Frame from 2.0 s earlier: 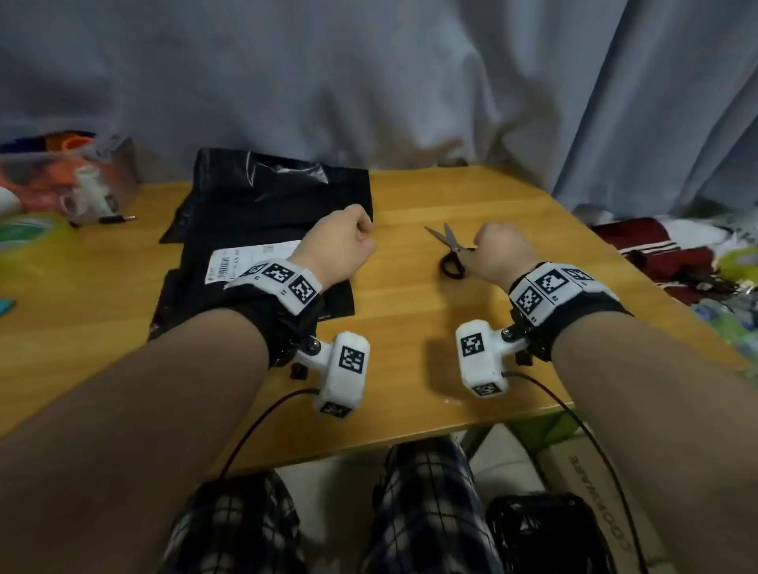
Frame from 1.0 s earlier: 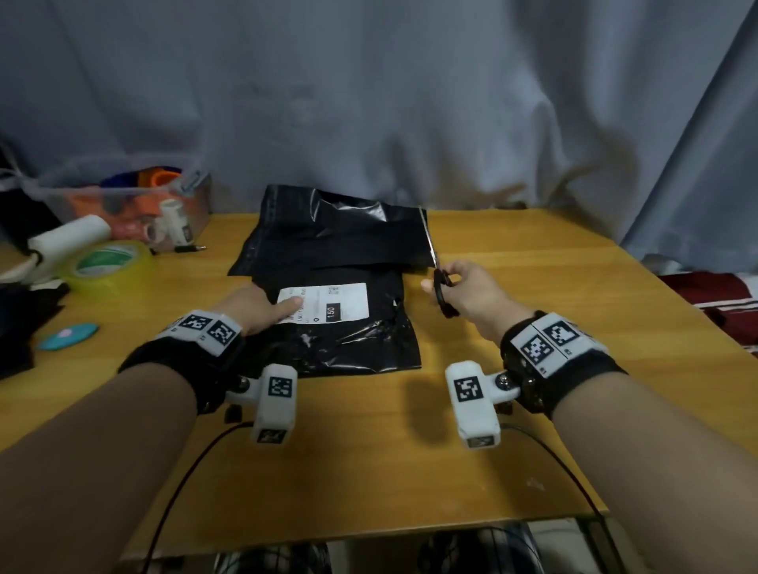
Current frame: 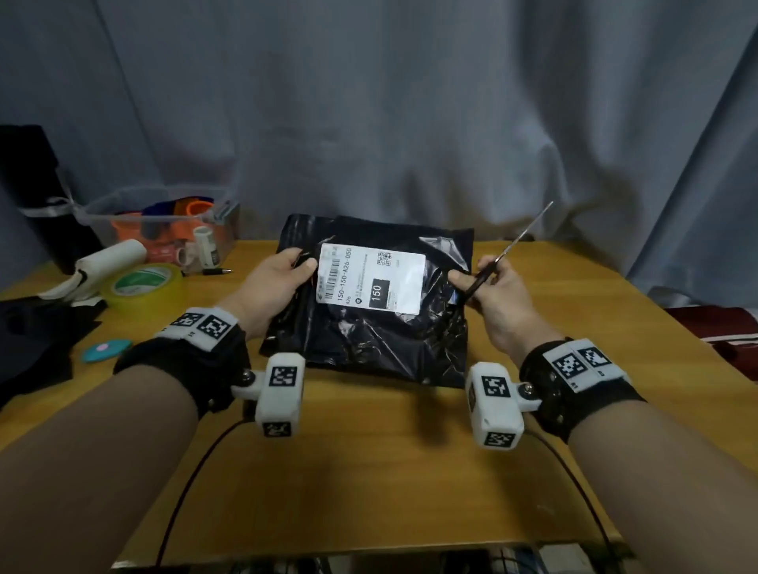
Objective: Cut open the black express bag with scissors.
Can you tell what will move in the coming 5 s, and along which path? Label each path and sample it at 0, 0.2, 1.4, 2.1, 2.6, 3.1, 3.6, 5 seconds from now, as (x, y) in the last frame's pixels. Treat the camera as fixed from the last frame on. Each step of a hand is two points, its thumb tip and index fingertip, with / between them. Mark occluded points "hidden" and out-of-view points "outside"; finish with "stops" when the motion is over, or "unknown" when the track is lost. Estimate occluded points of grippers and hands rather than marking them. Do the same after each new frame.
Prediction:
black-handled scissors: (493, 264) (495, 232) (476, 188) (487, 211) (482, 205) (503, 248) (473, 229) (463, 265)
black express bag with white label: (373, 302) (386, 299) (402, 266) (387, 278) (403, 313) (404, 307) (402, 310) (410, 319)
left hand: (317, 257)/(329, 259) (326, 284)/(315, 267) (422, 161)/(413, 163) (402, 199)/(396, 202) (432, 225)/(430, 227) (419, 213)/(418, 214) (427, 210)/(424, 207) (442, 233)/(444, 220)
right hand: (450, 279)/(476, 265) (446, 255)/(472, 238) (420, 214)/(441, 197) (436, 241)/(454, 218) (432, 241)/(449, 212) (487, 287)/(476, 251) (470, 259)/(456, 219) (458, 294)/(465, 276)

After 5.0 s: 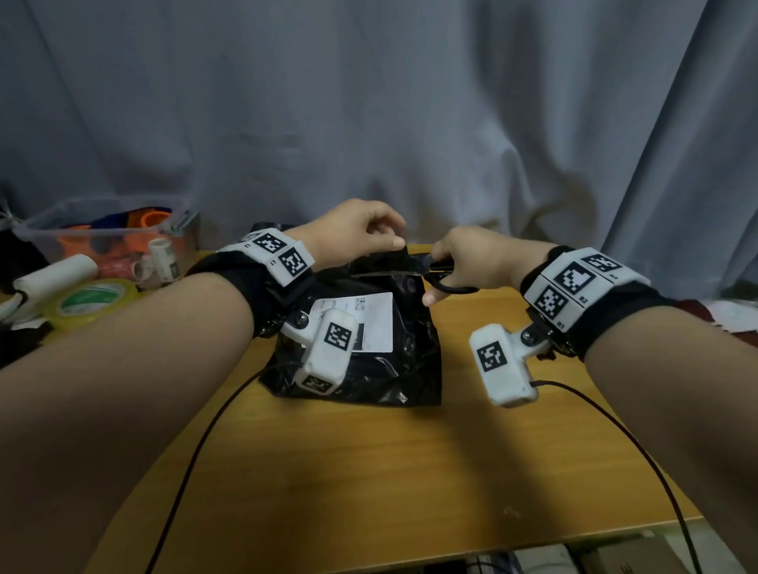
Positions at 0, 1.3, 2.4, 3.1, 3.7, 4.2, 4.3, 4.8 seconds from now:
black-handled scissors: (424, 272) (430, 291) (423, 276) (414, 261) (411, 261) (407, 264) (404, 265) (394, 257)
black express bag with white label: (370, 331) (374, 344) (380, 332) (359, 310) stops
left hand: (403, 241)/(404, 228) (391, 267)/(390, 267) (371, 240)/(367, 248) (363, 239)/(362, 238) (374, 240)/(372, 239) (349, 242)/(347, 239) (344, 244)/(342, 243) (352, 241)/(348, 241)
right hand: (420, 302)/(427, 283) (425, 317)/(432, 288) (427, 312)/(427, 291) (422, 296)/(413, 262) (415, 296)/(419, 271) (405, 300)/(399, 271) (403, 295)/(401, 264) (400, 287)/(402, 245)

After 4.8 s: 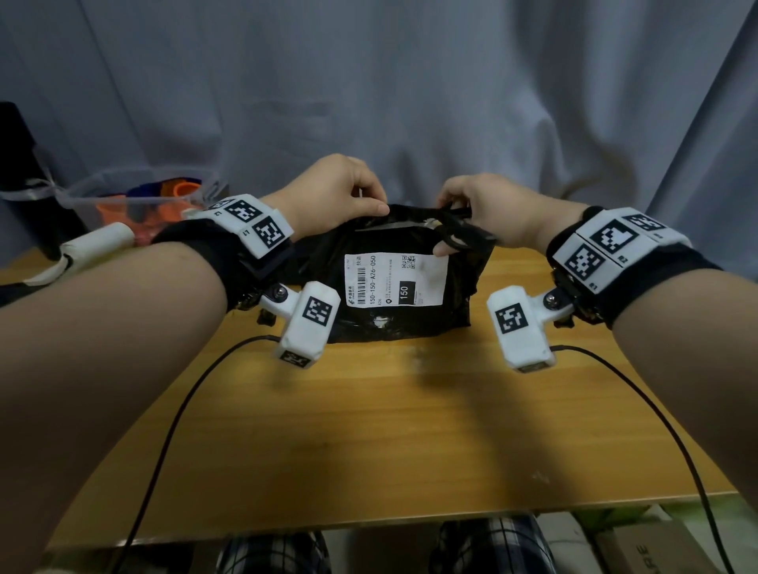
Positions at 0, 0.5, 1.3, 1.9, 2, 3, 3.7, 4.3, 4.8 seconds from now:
black-handled scissors: (429, 224) (427, 226) (433, 229) (430, 224) (430, 225) (419, 236) (424, 228) (404, 226) (390, 222)
black plastic strip: hidden hidden hidden hidden hidden hidden (384, 205) (388, 203) (370, 172)
left hand: (387, 207)/(382, 207) (386, 206)/(388, 205) (374, 220)/(379, 203) (382, 216)/(383, 213) (384, 217)/(385, 212) (361, 214)/(358, 211) (374, 206)/(373, 205) (379, 208)/(379, 205) (370, 181)/(370, 178)
right hand: (435, 254)/(436, 212) (439, 253)/(433, 213) (434, 257)/(428, 219) (425, 266)/(422, 224) (427, 263)/(421, 224) (421, 272)/(422, 238) (419, 261)/(425, 224) (398, 261)/(414, 232) (384, 255)/(407, 227)

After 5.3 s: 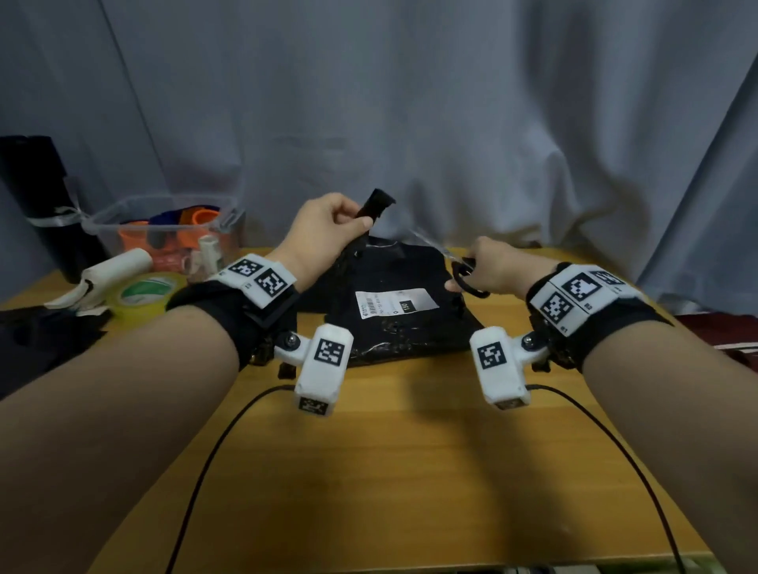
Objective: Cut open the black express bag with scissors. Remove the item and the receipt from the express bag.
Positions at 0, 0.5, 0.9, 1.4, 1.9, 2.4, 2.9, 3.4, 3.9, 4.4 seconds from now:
black-handled scissors: (457, 265) (575, 315) (559, 323) (547, 331) stops
black express bag with white label: (397, 310) (397, 310) (397, 310) (397, 310) (415, 324) (377, 367) (357, 355) (359, 354) (355, 355) (345, 360)
black plastic strip: (374, 207) (539, 310) (543, 323) (525, 310) (511, 323) stops
white printed receipt: hidden hidden hidden hidden hidden hidden (396, 354) (395, 370) (396, 368) (383, 335)
left hand: (370, 219)/(364, 215) (521, 317)/(506, 317) (524, 326)/(503, 303) (498, 311)/(490, 309) (429, 355)/(430, 326) (392, 374)/(381, 330) (332, 354)/(356, 326) (395, 359)/(357, 327) (342, 307)/(332, 317) (353, 323)/(339, 336)
right hand: (442, 286)/(470, 273) (553, 322)/(573, 331) (559, 333)/(567, 340) (523, 296)/(521, 296) (493, 284)/(496, 266) (412, 347)/(414, 326) (434, 331)/(447, 331) (402, 357)/(405, 353) (390, 352)/(393, 346) (370, 329)/(377, 330)

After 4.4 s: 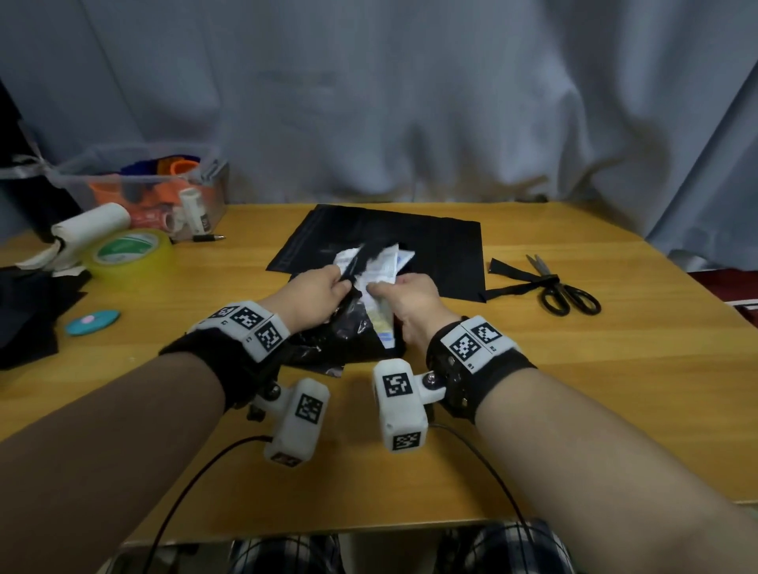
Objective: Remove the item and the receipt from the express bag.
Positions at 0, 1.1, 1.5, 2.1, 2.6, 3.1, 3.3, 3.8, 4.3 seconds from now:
black express bag with white label: (341, 317) (393, 300) (375, 309) (363, 309) (385, 308) (389, 278) (384, 278) (391, 279) (367, 258)
white printed receipt: (381, 290) (546, 340) (580, 320) stops
blue and white pouch: hidden hidden (379, 288) (384, 288) (401, 287) hidden hidden hidden (442, 182)
left hand: (349, 279)/(334, 293) (377, 253)/(373, 266) (361, 269)/(350, 279) (327, 286)/(318, 288) (346, 291)/(340, 287) (352, 254)/(340, 246) (354, 257)/(348, 247) (370, 216)/(376, 212) (298, 200)/(301, 236)
right hand: (367, 286)/(375, 287) (528, 286)/(549, 254) (390, 304)/(395, 303) (413, 290)/(416, 287) (426, 297)/(439, 293) (417, 269)/(418, 282) (407, 265)/(415, 276) (401, 253)/(395, 246) (469, 186)/(471, 189)

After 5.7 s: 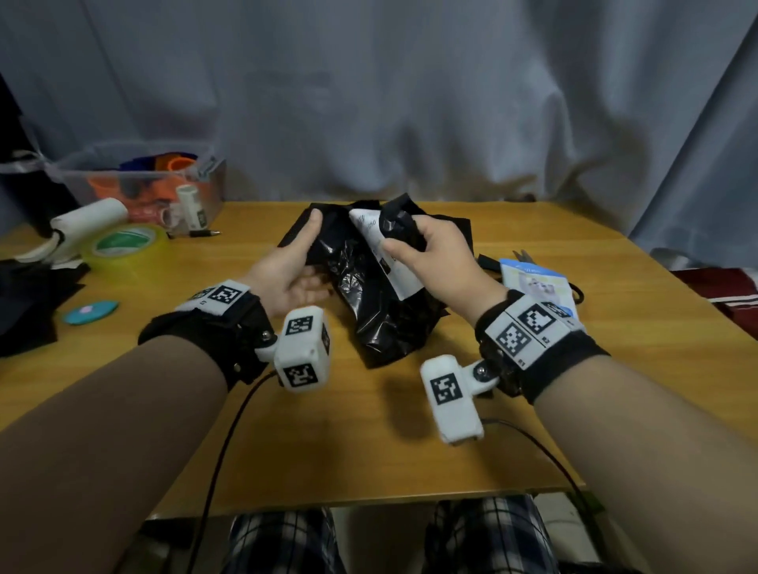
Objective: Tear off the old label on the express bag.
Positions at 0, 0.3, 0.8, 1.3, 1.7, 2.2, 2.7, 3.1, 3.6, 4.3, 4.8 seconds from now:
black express bag with white label: (373, 278) (366, 259) (392, 273) (394, 273) (373, 374) (365, 343) (369, 322) stops
left hand: (325, 212)/(336, 249) (329, 216)/(332, 219) (357, 185)/(357, 192) (319, 157)/(329, 178) (385, 326)/(367, 278) (375, 357)/(358, 283) (366, 362)/(354, 308) (361, 361)/(356, 301) (364, 357)/(356, 300) stops
right hand: (385, 239)/(386, 242) (410, 229)/(406, 218) (428, 200)/(427, 203) (448, 169)/(453, 180) (389, 277)/(399, 231) (368, 362)/(363, 311) (364, 338)/(369, 337) (356, 347)/(372, 336) (359, 350)/(368, 341) (368, 334)/(372, 337) (370, 323)/(384, 327)

